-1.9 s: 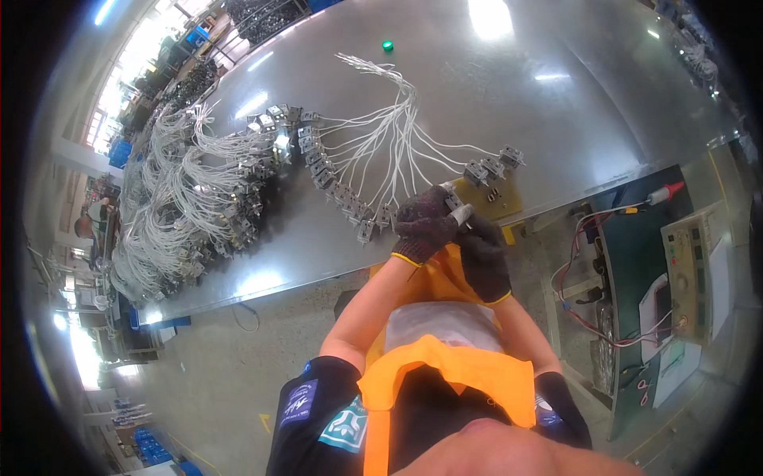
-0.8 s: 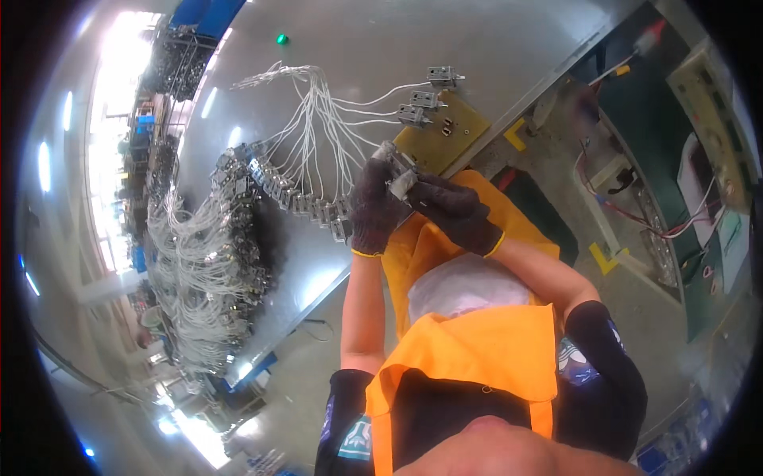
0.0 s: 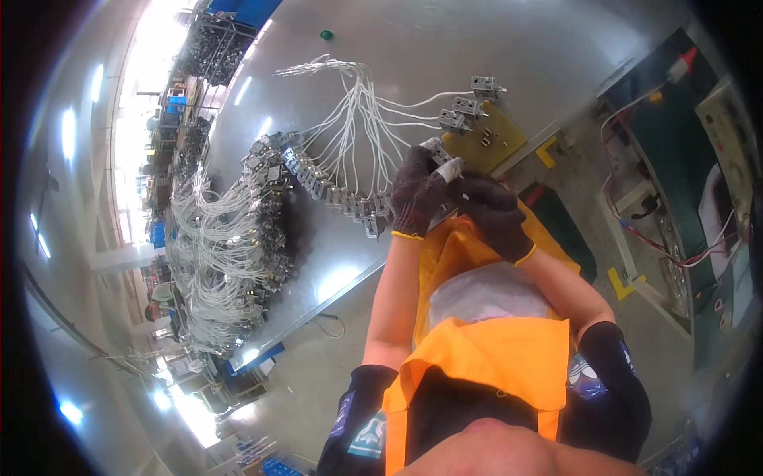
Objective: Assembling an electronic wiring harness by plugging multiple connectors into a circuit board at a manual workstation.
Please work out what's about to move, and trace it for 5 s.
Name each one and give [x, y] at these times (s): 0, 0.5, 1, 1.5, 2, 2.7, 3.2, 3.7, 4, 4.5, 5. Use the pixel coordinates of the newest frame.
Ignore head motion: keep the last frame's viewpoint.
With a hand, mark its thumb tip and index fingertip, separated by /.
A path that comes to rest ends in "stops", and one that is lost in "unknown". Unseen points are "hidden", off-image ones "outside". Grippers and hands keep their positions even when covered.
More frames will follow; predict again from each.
fan-shaped bundle of white wires with metal connectors: [362, 126] [366, 130] [366, 135] [359, 132] [353, 128] [356, 132] [354, 129] [347, 136] [355, 127] stops
left hand: [456, 164]/[437, 146] [460, 168]/[439, 149] [457, 197]/[432, 167] [438, 199]/[423, 170] [427, 201]/[414, 169] [424, 204]/[406, 172] [435, 208]/[418, 181] [430, 199]/[407, 170] [447, 191]/[420, 160] [452, 179]/[428, 146] [460, 167]/[435, 143]
right hand: [461, 200]/[450, 187] [478, 181]/[466, 185] [484, 184]/[471, 174] [490, 145]/[480, 140] [487, 150]/[478, 144] [443, 191]/[436, 184] [371, 393]/[367, 377] [456, 176]/[442, 174] [492, 101]/[483, 101] [495, 180]/[487, 172] [476, 188]/[466, 180]

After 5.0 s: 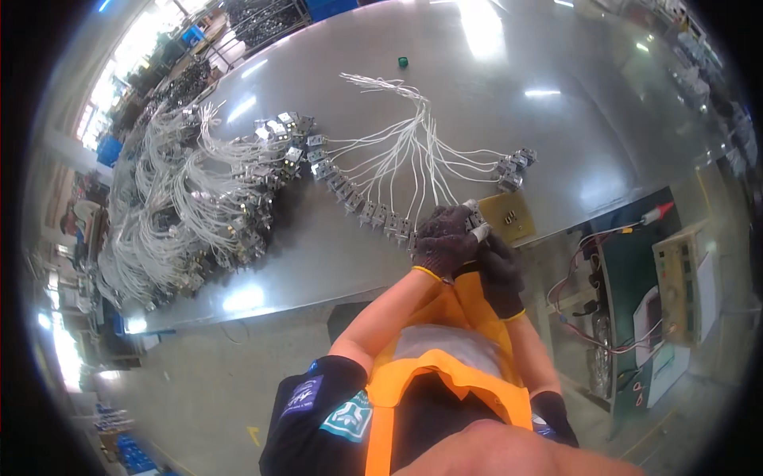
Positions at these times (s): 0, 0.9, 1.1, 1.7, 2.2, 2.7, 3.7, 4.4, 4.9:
left hand: [483, 229]/[470, 202] [467, 240]/[458, 219] [470, 234]/[459, 206] [482, 235]/[470, 204] [486, 229]/[472, 203] [487, 227]/[471, 201] [485, 240]/[470, 202] [483, 227]/[474, 202] [480, 227]/[478, 199]
right hand: [485, 250]/[480, 240] [511, 215]/[513, 194] [520, 200]/[518, 190] [502, 253]/[497, 244] [492, 251]/[489, 239] [482, 251]/[480, 240] [488, 243]/[478, 253] [525, 213]/[525, 201] [517, 228]/[510, 220]

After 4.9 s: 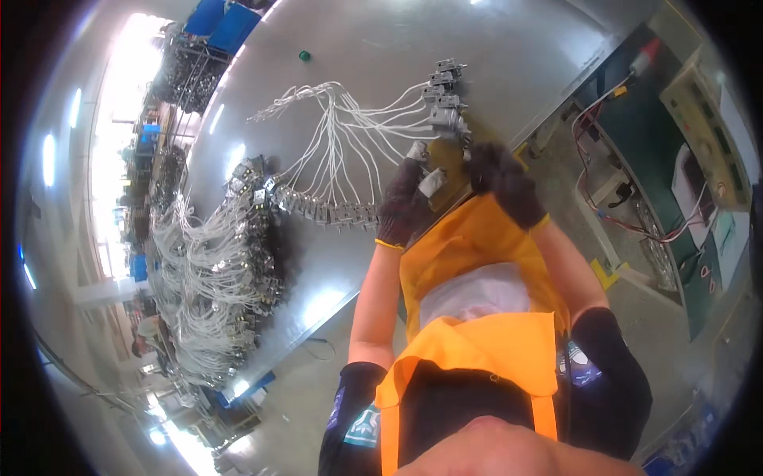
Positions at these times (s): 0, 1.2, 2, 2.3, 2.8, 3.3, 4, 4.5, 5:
fan-shaped bundle of white wires with metal connectors: [340, 133] [346, 130] [341, 133] [346, 129] [345, 131] [350, 139] [346, 150] [346, 149] [338, 152]
left hand: [440, 177]/[425, 148] [436, 185]/[412, 159] [439, 169]/[420, 152] [446, 169]/[422, 151] [446, 171]/[425, 153] [425, 221]/[390, 186] [430, 216]/[417, 192] [417, 217]/[412, 191] [429, 209]/[412, 185]
right hand: [480, 157]/[471, 151] [455, 170]/[452, 162] [457, 201]/[452, 189] [458, 196]/[450, 187] [469, 202]/[454, 194] [450, 205]/[443, 194] [435, 255]/[426, 255] [389, 282]/[381, 271] [453, 154]/[443, 149]

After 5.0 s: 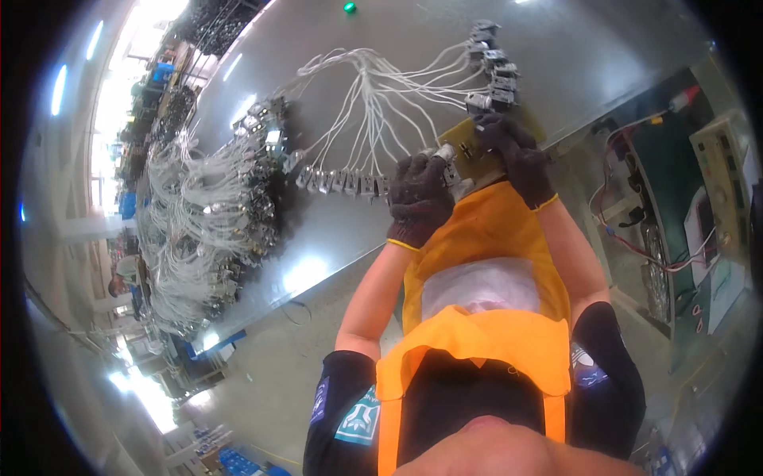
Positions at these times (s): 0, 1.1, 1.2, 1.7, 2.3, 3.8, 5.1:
left hand: [457, 181]/[446, 152] [465, 173]/[448, 141] [463, 170]/[448, 137] [465, 164]/[448, 133] [477, 150]/[454, 131] [473, 152]/[454, 127] [458, 159]/[449, 128]
right hand: [495, 130]/[485, 123] [493, 199]/[486, 185] [495, 196]/[490, 184] [486, 194]/[482, 179] [483, 179]/[477, 174] [482, 180]/[474, 166] [514, 156]/[501, 151]

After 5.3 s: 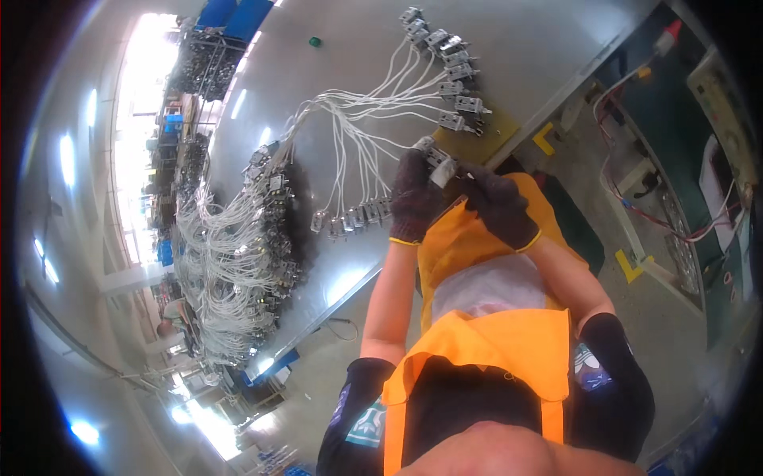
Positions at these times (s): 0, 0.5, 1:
right hand: [465, 190]/[457, 173] [463, 174]/[455, 177] [474, 143]/[465, 136]

